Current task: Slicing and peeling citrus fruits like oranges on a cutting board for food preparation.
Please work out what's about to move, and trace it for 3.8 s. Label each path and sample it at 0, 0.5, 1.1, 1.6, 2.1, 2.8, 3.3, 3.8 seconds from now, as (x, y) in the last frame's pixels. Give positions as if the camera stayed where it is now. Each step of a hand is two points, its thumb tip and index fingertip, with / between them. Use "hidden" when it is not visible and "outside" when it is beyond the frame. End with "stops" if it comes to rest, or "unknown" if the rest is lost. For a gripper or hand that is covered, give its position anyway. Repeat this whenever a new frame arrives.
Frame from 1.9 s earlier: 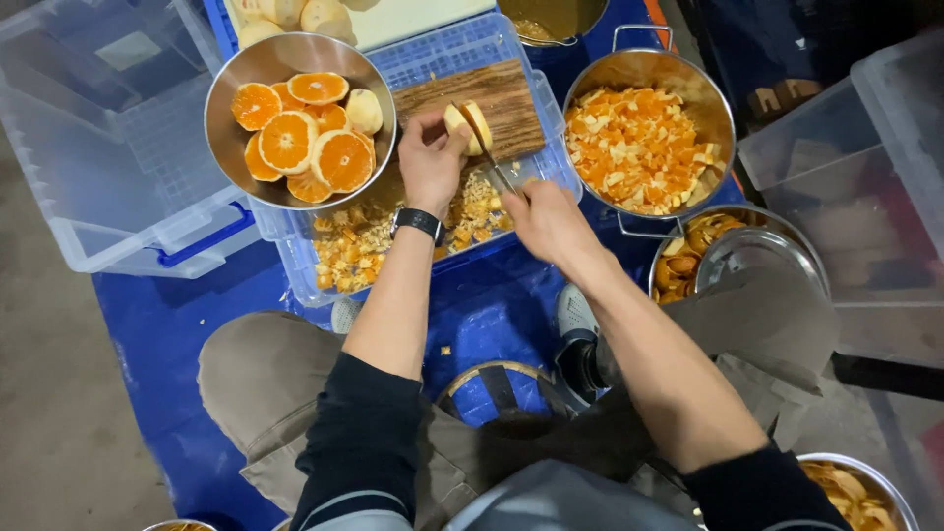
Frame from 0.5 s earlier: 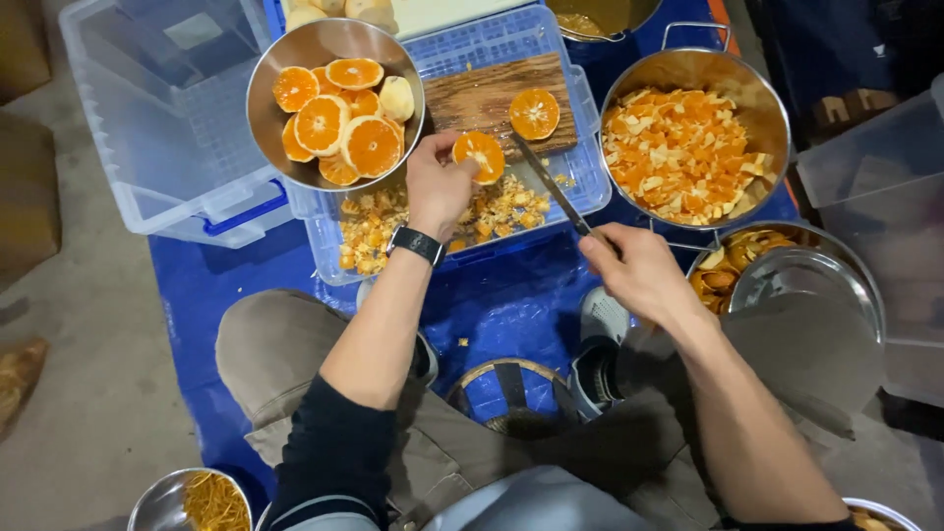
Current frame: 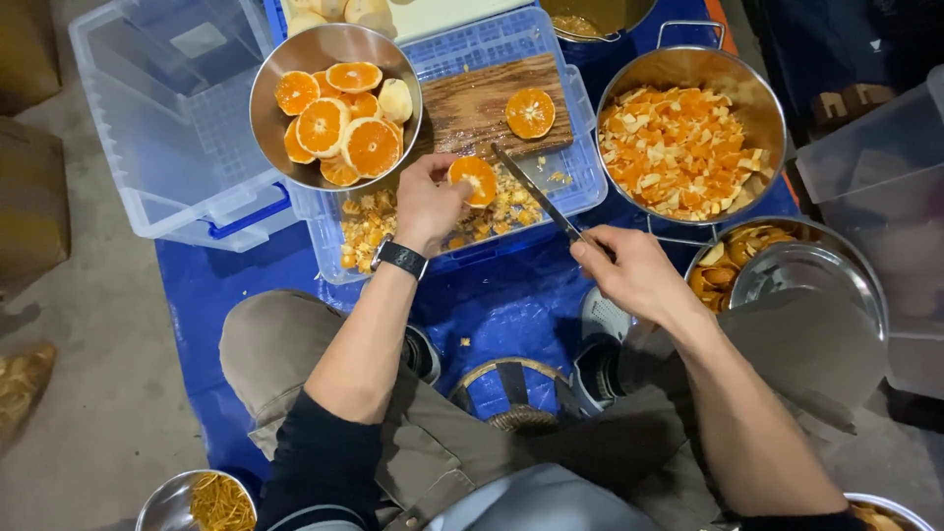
knife with wooden handle: (555, 212) (559, 198) (535, 193) (528, 193) (519, 184) (513, 184) (504, 176) (513, 192)
thick round orange slice: (472, 181) (463, 157) (490, 128) stops
left hand: (469, 189)/(458, 164) (462, 169)/(450, 141) (485, 134)/(472, 108) (481, 136)/(468, 109) (478, 130)/(470, 115) (475, 127)/(466, 113) (477, 124)/(467, 114) (471, 123)/(459, 112)
right hand: (578, 246)/(578, 259) (572, 240)/(578, 241) (545, 220)/(549, 245) (538, 219)/(539, 224) (526, 214)/(532, 229) (520, 201)/(528, 229) (507, 187)/(515, 217) (521, 228)/(536, 251)

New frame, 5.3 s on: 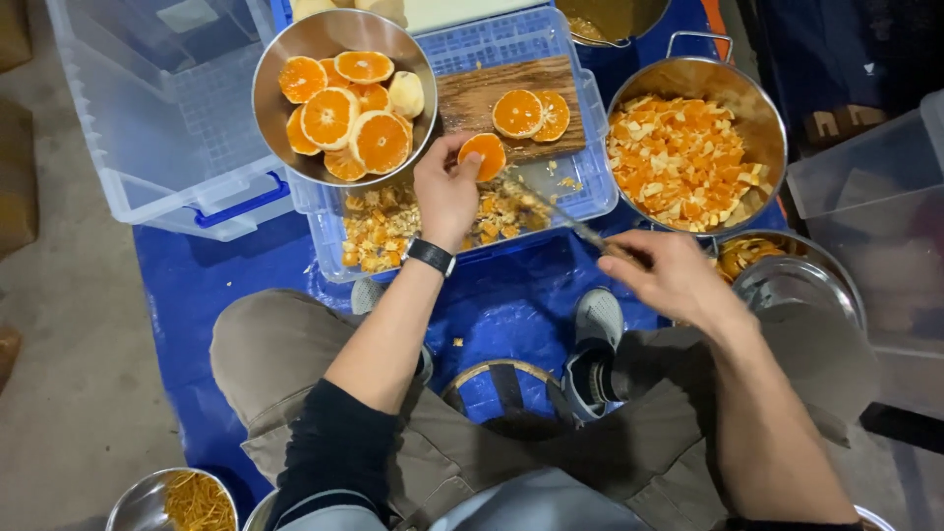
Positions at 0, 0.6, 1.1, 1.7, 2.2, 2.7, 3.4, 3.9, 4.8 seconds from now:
knife with wooden handle: (572, 224) (560, 213) (617, 202) (619, 171) (591, 196) (596, 197) (586, 201) (589, 209) (582, 205)
thick round orange slice: (518, 114) (518, 114) (518, 114) (518, 115) (497, 151) (496, 158) (501, 158) (499, 152) (499, 140)
small orange end slice: (481, 156) (475, 139) (374, 69) (370, 60) stops
left hand: (475, 150)/(474, 136) (464, 132)/(461, 112) (357, 74)/(326, 32) (519, 147)/(518, 87) (502, 156)/(490, 132) (496, 164)/(497, 139) (503, 163)/(501, 146) (499, 158)/(495, 141) (499, 144)/(494, 128)
right hand: (595, 263)/(598, 255) (584, 252)/(587, 244) (626, 230)/(628, 240) (630, 227)/(643, 213) (618, 230)/(615, 218) (621, 226)/(622, 221) (619, 227)/(624, 210) (619, 235)/(623, 218) (616, 235)/(619, 225)

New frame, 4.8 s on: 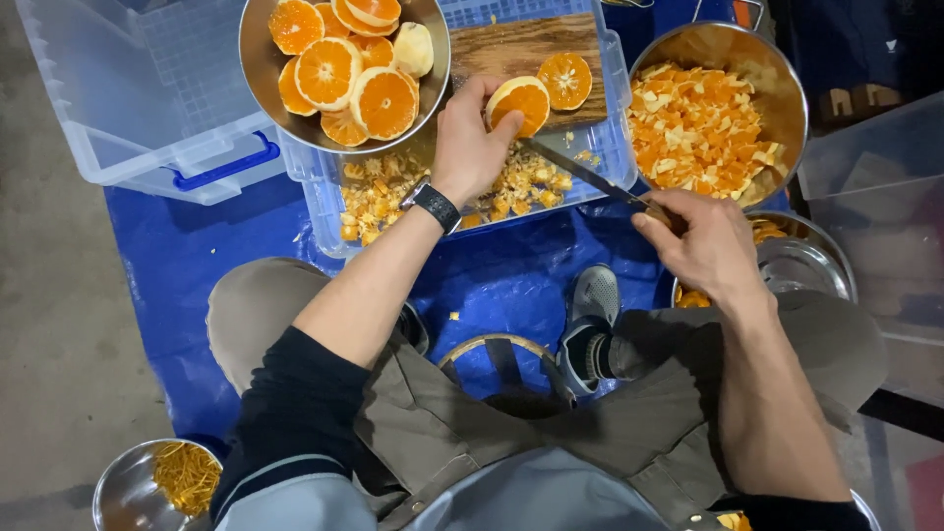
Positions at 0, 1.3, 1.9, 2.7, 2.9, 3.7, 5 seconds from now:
knife with wooden handle: (602, 183) (625, 159) (610, 177) (616, 169) (616, 173) (624, 170) (610, 177)
thick round orange slice: (518, 106) (526, 114) (525, 109) (526, 120) (529, 125) (522, 112) (519, 101)
right hand: (638, 217)/(640, 205) (643, 199)/(645, 204) (637, 213)/(637, 199) (643, 204)/(644, 200) (648, 207)/(646, 209) (658, 209)/(673, 230) (628, 216)/(638, 251)

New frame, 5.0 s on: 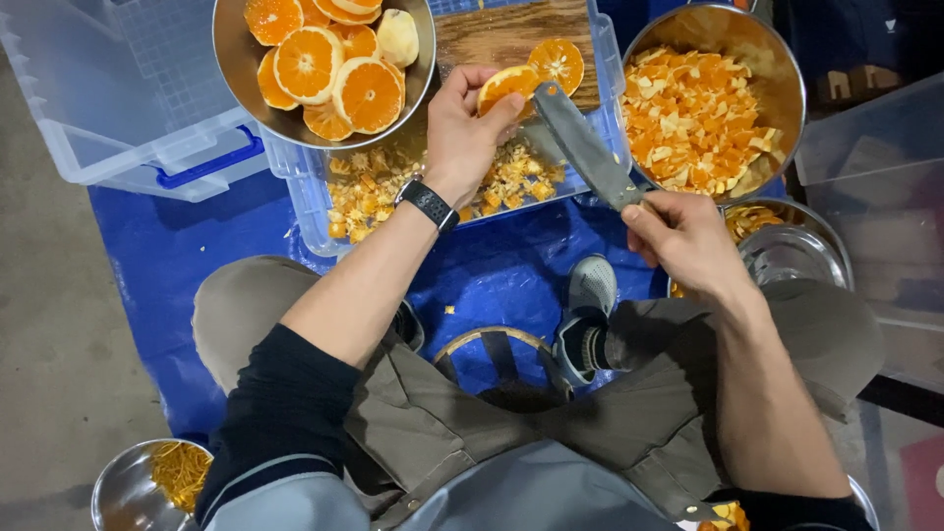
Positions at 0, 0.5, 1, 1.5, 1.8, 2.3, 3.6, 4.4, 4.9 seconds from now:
knife with wooden handle: (605, 170) (600, 176) (616, 159) (606, 164) (601, 168) (599, 168) (600, 160) (622, 168) (628, 174)
left hand: (522, 97)/(506, 79) (513, 91)/(498, 82) (526, 103)/(515, 84) (518, 92)/(504, 80) (516, 89)/(503, 78) (515, 90)/(500, 81) (521, 87)/(499, 83) (521, 78)/(503, 71) (518, 85)/(501, 74)
right hand: (624, 210)/(634, 245) (632, 209)/(635, 204) (650, 198)/(665, 211) (632, 207)/(641, 240) (624, 209)/(634, 248) (616, 213)/(621, 233) (624, 208)/(629, 221) (640, 205)/(642, 185) (650, 213)/(654, 191)

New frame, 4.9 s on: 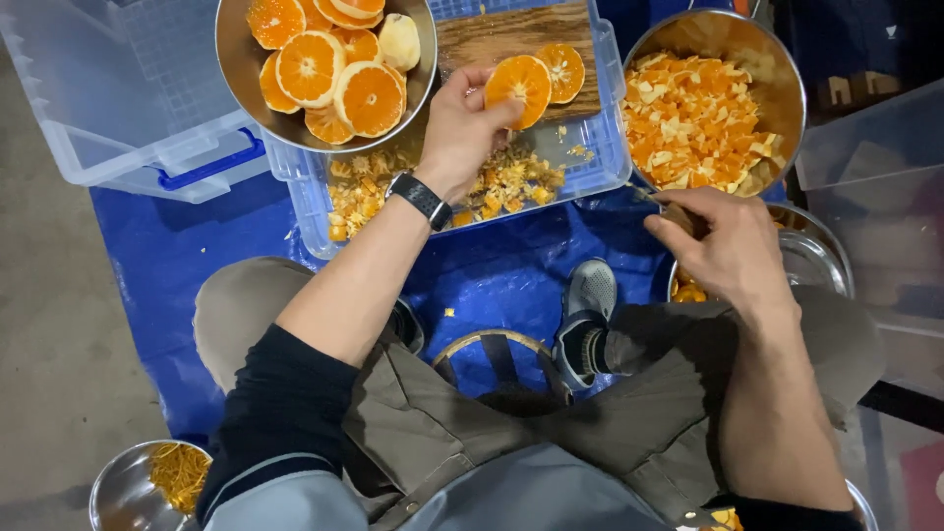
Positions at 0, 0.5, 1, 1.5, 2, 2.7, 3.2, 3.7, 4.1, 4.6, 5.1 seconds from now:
knife with wooden handle: (628, 181) (627, 171) (613, 201) (617, 186) (622, 176) (612, 178) (607, 180) (594, 195) (623, 181) (613, 177) (595, 200)
thick round orange slice: (518, 91) (526, 106) (548, 100) (535, 113) (516, 113) (519, 99) (520, 99) (522, 97) (523, 100) (523, 104) (516, 97)
left hand: (519, 92)/(502, 80) (528, 122)/(522, 81) (541, 118)/(545, 114) (542, 156)/(517, 76) (523, 110)/(509, 88) (522, 98)/(502, 83) (525, 101)/(512, 78) (523, 100)/(512, 75) (527, 102)/(514, 78) (518, 97)/(518, 81) (516, 84)/(510, 70)
right hand: (650, 220)/(654, 198) (656, 218)/(661, 199) (620, 227)/(615, 251) (620, 214)/(634, 248) (649, 219)/(666, 241) (640, 221)/(644, 221) (637, 219)/(650, 234) (628, 231)/(623, 221) (643, 215)/(649, 194) (645, 213)/(652, 189) (630, 222)/(635, 196)

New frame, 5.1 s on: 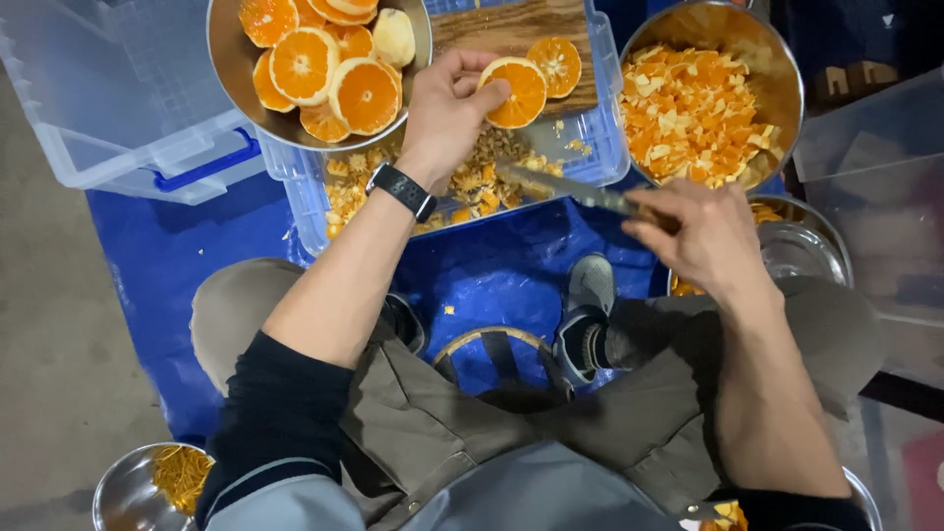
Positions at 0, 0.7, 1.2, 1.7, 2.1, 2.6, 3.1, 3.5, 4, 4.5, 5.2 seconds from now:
knife with wooden handle: (593, 196) (564, 163) (578, 154) (589, 181) (587, 171) (561, 177) (628, 178) (662, 167) (602, 171) (582, 177) (589, 180)
orange end slice with seeds: (555, 66) (555, 66) (555, 66) (555, 66) (555, 66) (555, 66) (555, 66) (508, 65) (484, 133) (493, 131) (494, 114)
thick round orange slice: (512, 93) (483, 42) (498, 73) (473, 37) outside (361, 31) (388, 75) stops
left hand: (511, 80)/(504, 66) (492, 53)/outside (490, 81)/(502, 49) (442, 44)/(425, 26) (376, 31)/(353, 13) (487, 16)/outside (554, 96)/(568, 37) (519, 59)/(512, 49) (480, 111)/(469, 109) (485, 111)/(478, 104) (486, 101)/(485, 97)
right hand: (627, 217)/(632, 191) (585, 194)/(608, 211) (597, 197)/(603, 183) (598, 207)/(608, 196) (609, 212)/(607, 184) (584, 213)/(602, 214) (656, 228)/(655, 196) (671, 211)/(670, 183) (639, 209)/(634, 190) (630, 214)/(622, 198) (628, 217)/(625, 199)

